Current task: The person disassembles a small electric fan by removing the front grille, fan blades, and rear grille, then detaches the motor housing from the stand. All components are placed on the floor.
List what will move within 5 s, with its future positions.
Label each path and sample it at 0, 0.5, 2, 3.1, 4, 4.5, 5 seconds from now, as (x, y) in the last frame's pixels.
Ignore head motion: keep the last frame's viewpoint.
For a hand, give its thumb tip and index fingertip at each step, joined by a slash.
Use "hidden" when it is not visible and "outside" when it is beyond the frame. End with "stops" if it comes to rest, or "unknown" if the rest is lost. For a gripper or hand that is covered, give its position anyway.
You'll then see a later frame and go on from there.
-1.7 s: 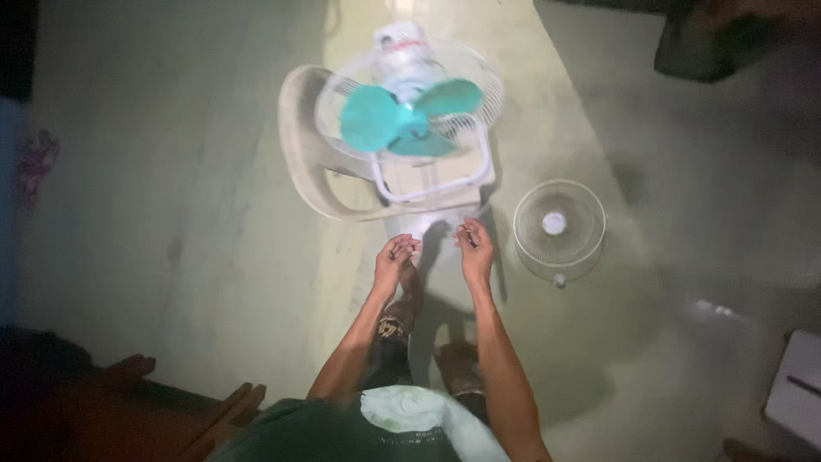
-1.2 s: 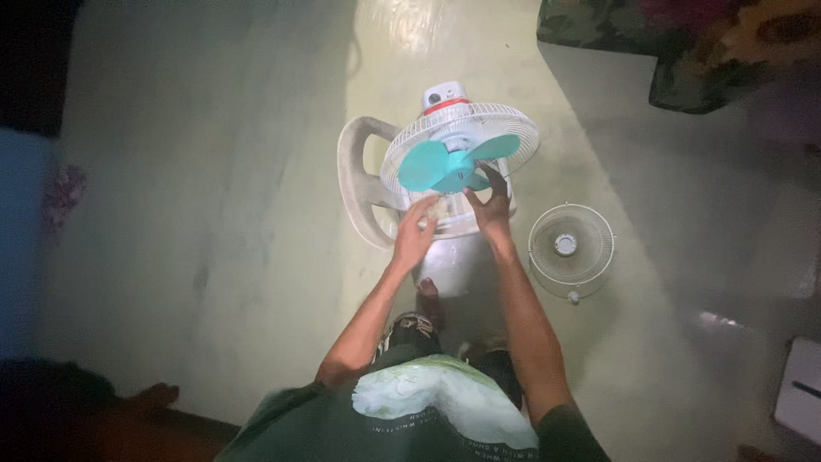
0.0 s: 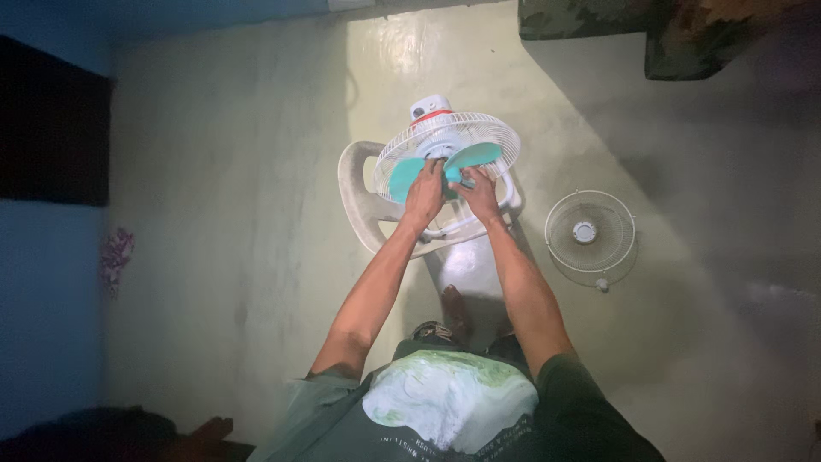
teal three-blade fan propeller: (453, 172) (449, 180) (450, 195) (436, 223) (447, 226) (443, 231) (512, 228)
white rear fan grille with open hub: (446, 153) (446, 153) (444, 160) (411, 157) stops
left hand: (441, 189)/(442, 159) (446, 187)/(442, 169) (390, 158)/(398, 136) (361, 215)/(386, 208) (438, 318)/(451, 288) (431, 312)/(398, 263) (454, 253)/(448, 224)
right hand: (450, 187)/(457, 169) (447, 196)/(458, 177) (435, 202)/(457, 191) (468, 216)/(455, 219) (469, 228)/(450, 223) (467, 227)/(442, 228) (513, 233)/(515, 229)

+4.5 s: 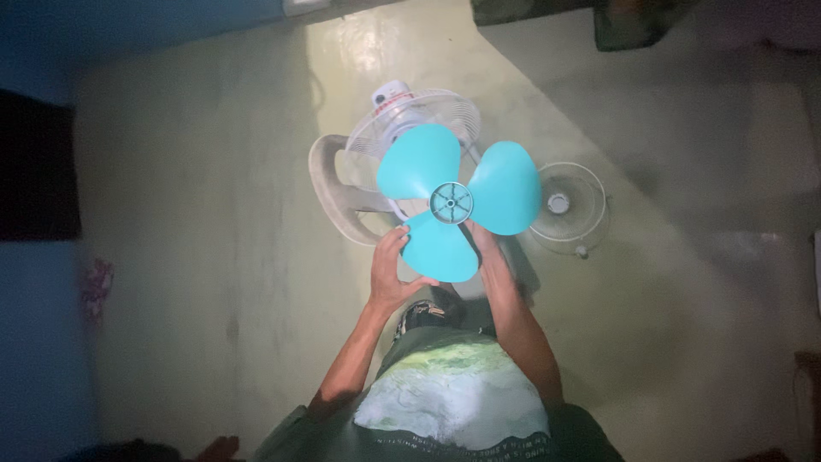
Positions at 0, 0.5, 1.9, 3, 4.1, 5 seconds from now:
teal three-blade fan propeller: (450, 203) (586, 112) (586, 232) (592, 247) stops
left hand: (439, 285)/(405, 236) (459, 228)/(453, 199) (519, 254)/(523, 253) (494, 236)/(497, 231) (379, 146)/(377, 129) (385, 110)/(374, 79)
right hand: (473, 200)/(447, 203) (518, 207)/(519, 204) (562, 259)/(567, 266) (513, 233)/(516, 231) (453, 146)/(457, 137) (459, 107)/(448, 121)

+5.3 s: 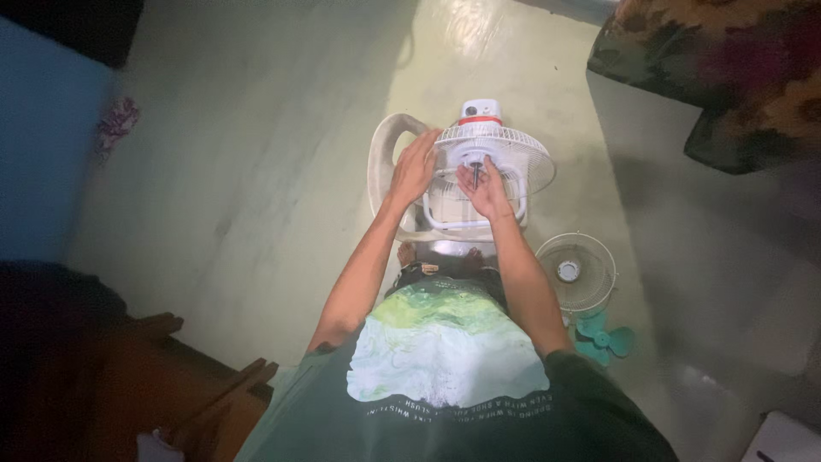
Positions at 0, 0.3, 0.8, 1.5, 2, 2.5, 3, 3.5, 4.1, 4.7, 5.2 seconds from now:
right hand: (487, 155)/(467, 164) (484, 155)/(469, 162) (472, 155)/(477, 158) (500, 159)/(470, 167) (479, 159)/(488, 159) (497, 161)/(472, 167) (476, 157)/(488, 160) (490, 156)/(477, 159) (493, 163)/(469, 165) stops

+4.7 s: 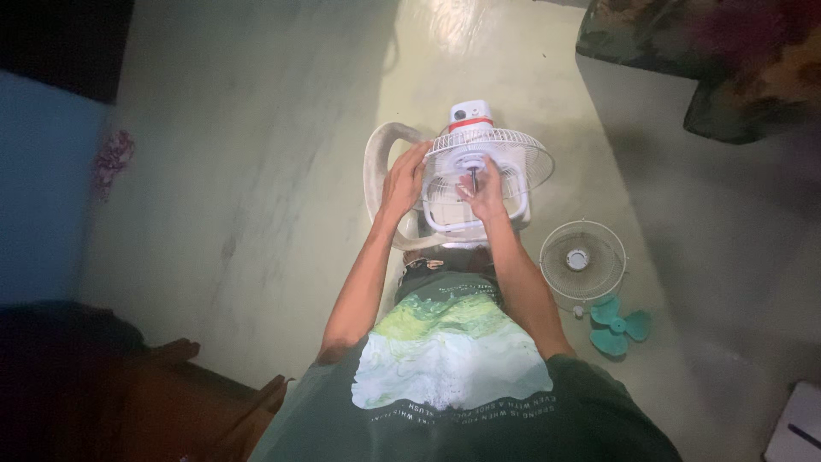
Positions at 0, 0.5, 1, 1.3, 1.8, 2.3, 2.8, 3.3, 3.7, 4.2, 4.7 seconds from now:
white plastic lock ring: (472, 163) (471, 161) (470, 160) (470, 159) (470, 162) (467, 163) (466, 167) (463, 182) (486, 203) (493, 192) (485, 195)
white rear fan grille with open hub: (482, 162) (482, 160) (483, 160) (482, 158) (479, 159) (478, 161) (476, 162) (479, 161) (477, 164) (475, 189) (475, 189)
left hand: (423, 161)/(429, 143) (423, 158)/(428, 141) (422, 158)/(428, 142) (420, 158)/(426, 140) (420, 160)/(425, 142) (418, 162)/(423, 144) (418, 161)/(422, 144) (418, 163)/(423, 144) (419, 160)/(414, 137) (389, 189)/(386, 174) (435, 198)/(440, 178)
right hand: (487, 158)/(473, 163) (483, 155)/(467, 162) (476, 157)/(473, 156) (493, 153)/(456, 163) (460, 163)/(481, 158) (479, 160)/(458, 163) (481, 159)/(462, 163) (470, 173)/(461, 177) (499, 199)/(485, 197) (511, 191)/(485, 178) (496, 196)/(483, 182)

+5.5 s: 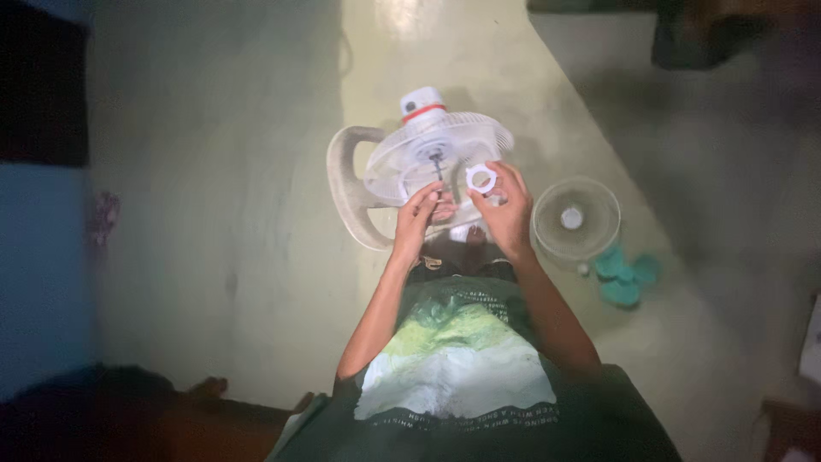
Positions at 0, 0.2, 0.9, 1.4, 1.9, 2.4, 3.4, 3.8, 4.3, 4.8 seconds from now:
white plastic lock ring: (480, 178) (495, 196) (521, 276) (505, 276) (500, 273) (423, 307) stops
white rear fan grille with open hub: (437, 157) (437, 157) (437, 157) (437, 157) (437, 157) (437, 157) (437, 157) (437, 157) (336, 171) (368, 156)
left hand: (433, 197)/(441, 186) (426, 230)/(434, 225) (458, 278)/(458, 279) (463, 299)/(465, 299) (454, 288)/(464, 285) (458, 256)/(460, 255) (377, 207)/(375, 191) (357, 188)/(353, 167) (358, 162)/(346, 127) (361, 144)/(369, 118)
right hand: (471, 195)/(487, 165) (484, 206)/(502, 185) (514, 276)/(530, 276) (498, 278)/(511, 275) (493, 276)/(506, 272) (484, 266)/(497, 262) (435, 224)/(448, 211) (435, 191)/(437, 178) (418, 167)/(419, 160) (414, 171)/(412, 168)

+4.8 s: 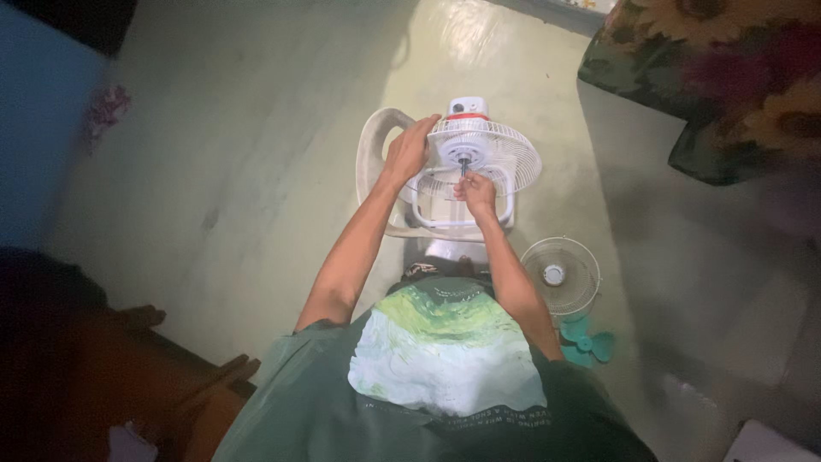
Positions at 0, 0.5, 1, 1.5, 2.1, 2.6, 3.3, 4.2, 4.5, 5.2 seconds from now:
white rear fan grille with open hub: (471, 157) (466, 168) (472, 174) (479, 184) (477, 175) (487, 203) (443, 191) (440, 297) (445, 309) (493, 262)
left hand: (421, 141)/(437, 115) (416, 149)/(431, 127) (416, 155)/(434, 135) (409, 162)/(422, 152) (398, 174)/(413, 159) (414, 231)/(416, 205) (344, 196)/(356, 180) (440, 260)/(452, 243) (452, 275)/(461, 259) (454, 260)/(455, 264)
right hand: (462, 178)/(459, 174) (462, 178)/(459, 173) (493, 209)/(492, 208) (560, 220)/(560, 209) (573, 213)/(563, 200) (608, 237)/(593, 214) (534, 236)/(536, 213) (490, 358)/(490, 352) (490, 366)/(484, 362) (521, 294)/(512, 294)

